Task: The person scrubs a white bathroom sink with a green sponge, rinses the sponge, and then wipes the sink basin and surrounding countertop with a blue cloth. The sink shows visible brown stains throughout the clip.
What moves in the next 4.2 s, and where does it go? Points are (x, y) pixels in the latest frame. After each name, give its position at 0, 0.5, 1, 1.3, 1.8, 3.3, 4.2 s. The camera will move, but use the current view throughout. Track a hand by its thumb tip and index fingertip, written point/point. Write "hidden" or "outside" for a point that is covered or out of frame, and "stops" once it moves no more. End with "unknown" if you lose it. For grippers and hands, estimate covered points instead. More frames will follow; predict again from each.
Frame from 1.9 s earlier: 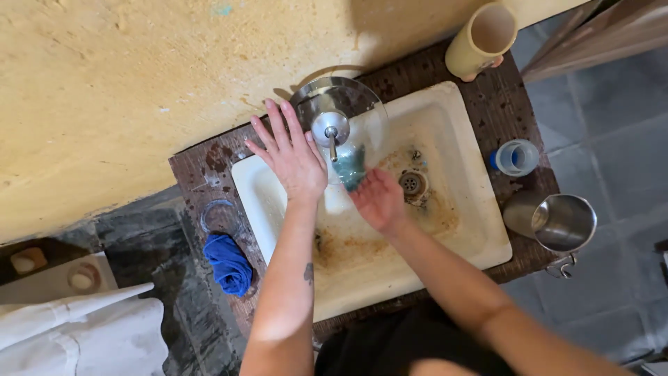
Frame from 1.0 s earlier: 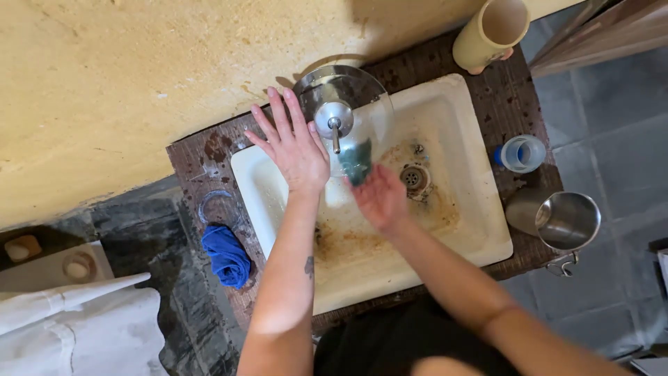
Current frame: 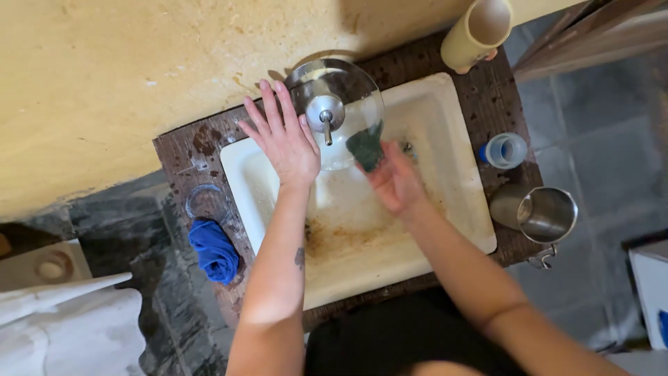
green scouring sponge: (365, 148) (283, 114) (304, 210) (339, 161) (304, 147) (352, 222) (340, 236)
small clear bottle with blue cap: (503, 151) (503, 151) (503, 151) (503, 151) (503, 151) (503, 151) (479, 159)
left hand: (298, 115)/(279, 84) (304, 234)/(266, 222) (291, 287)/(270, 272) (292, 283)/(277, 267) (283, 291)/(277, 272) (347, 226)/(347, 220) (340, 230)/(332, 232)
right hand: (393, 139)/(374, 137) (298, 127)/(298, 109) (313, 202)/(307, 208) (358, 171)/(337, 161) (298, 189)/(305, 142) (346, 230)/(346, 211) (478, 180)/(465, 140)

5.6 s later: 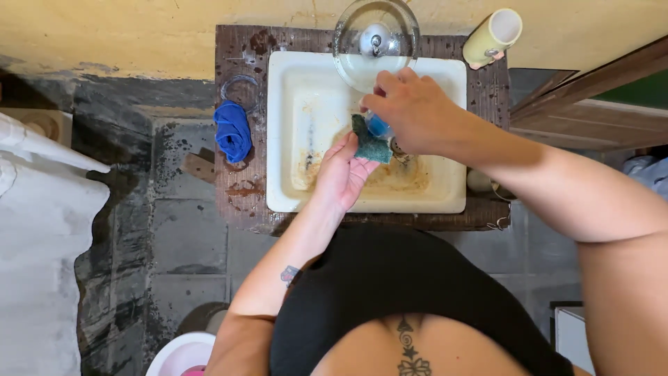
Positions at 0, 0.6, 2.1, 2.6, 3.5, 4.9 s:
green scouring sponge: (369, 143) (364, 143) (333, 150) (333, 150) (333, 150) hidden
blue cloth: (232, 132) (232, 132) (237, 129) (334, 94) (302, 97) (375, 147)
small clear bottle with blue cap: (379, 121) (414, 114) (493, 122) stops
left hand: (355, 137)/(356, 127) (347, 138)/(356, 130) (253, 154)/(244, 151) (328, 71)/(332, 64) (227, 14)/outside (356, 131)/(364, 127)
right hand: (403, 127)/(366, 107) (409, 140)/(405, 97) (456, 132)/(467, 95) (340, 91)/(337, 58) (442, 74)/(435, 55) (386, 140)/(395, 117)

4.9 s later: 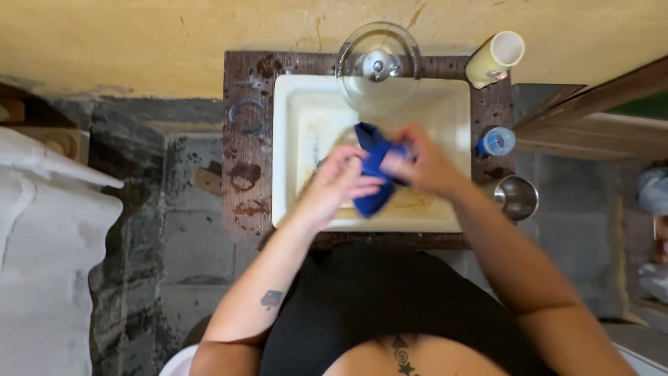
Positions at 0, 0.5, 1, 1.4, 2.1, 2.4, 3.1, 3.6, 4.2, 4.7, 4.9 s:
blue cloth: (375, 170) (339, 177) (335, 128) (334, 131) (373, 150) (344, 182) (339, 123) (375, 131) (398, 149) (355, 169) (337, 122)
left hand: (355, 157)/(363, 152) (310, 184)/(299, 169) (257, 191)/(238, 187) (254, 187)/(236, 182) (254, 186)/(239, 177) (252, 186)/(237, 177) (254, 188)/(240, 177) (256, 185)/(243, 176) (253, 182)/(240, 174) (251, 187)/(236, 177) (251, 187)/(236, 177)
right hand: (386, 163)/(395, 140) (345, 160)/(341, 148) (319, 140)/(324, 138) (322, 149)/(327, 151) (368, 162)/(372, 163) (342, 201)/(344, 200) (322, 138)/(326, 137) (359, 128)/(368, 127) (389, 158)/(392, 156) (350, 190)/(355, 189) (325, 140)/(327, 137)

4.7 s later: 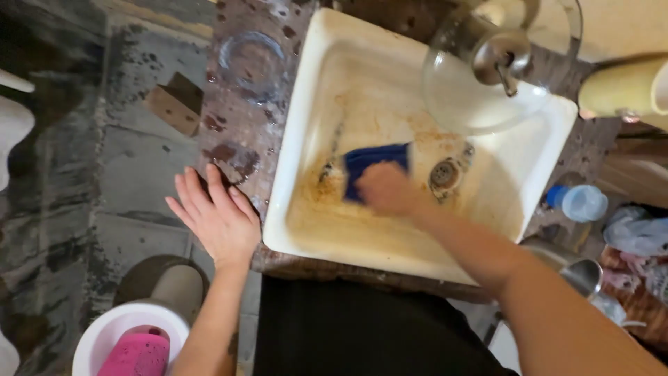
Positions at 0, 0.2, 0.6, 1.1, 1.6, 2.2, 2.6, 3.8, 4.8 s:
blue cloth: (374, 167) (368, 96) (367, 95) (344, 94) (317, 128) (290, 136) (279, 133) (372, 236) (426, 232)
right hand: (360, 193)/(366, 192) (344, 116)/(348, 112) (342, 122)/(347, 113) (325, 114)/(330, 94) (314, 152)/(315, 137) (294, 150)/(295, 124) (273, 160)/(275, 133) (365, 252)/(370, 255) (432, 245)/(421, 228)

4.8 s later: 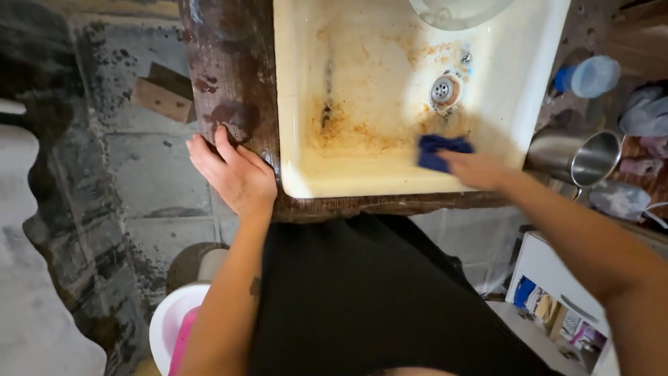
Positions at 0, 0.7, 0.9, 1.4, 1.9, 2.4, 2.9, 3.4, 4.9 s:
blue cloth: (441, 153) (315, 158) (318, 144) (321, 125) (320, 110) (314, 130) (318, 3) outside (327, 13)
right hand: (450, 163)/(436, 151) (314, 183)/(318, 182) (309, 166)/(319, 170) (310, 159)/(304, 129) (307, 158)/(295, 118) (297, 143)/(291, 123) (305, 16)/(307, 1) outside (310, 15)/(315, 22)

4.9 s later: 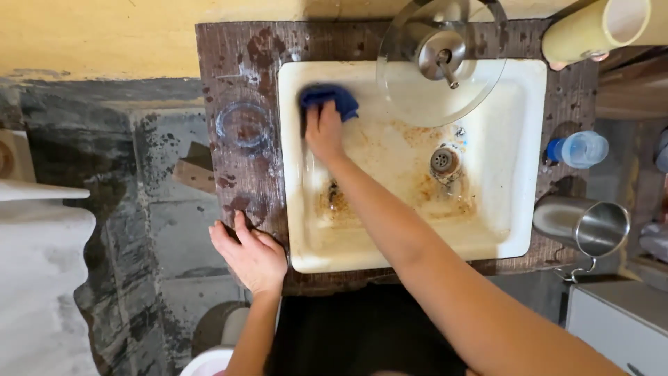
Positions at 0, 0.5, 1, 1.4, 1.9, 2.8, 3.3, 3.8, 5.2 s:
blue cloth: (328, 101) (401, 89) (489, 80) (492, 67) (492, 70) (301, 57) (291, 59) (320, 80) (357, 114)
right hand: (313, 106)/(318, 109) (389, 91)/(398, 84) (502, 78)/(499, 76) (483, 59)/(482, 70) (486, 74)/(484, 75) (299, 77)/(298, 82) (288, 79)/(289, 85) (308, 100)/(313, 105) (340, 144)/(344, 136)

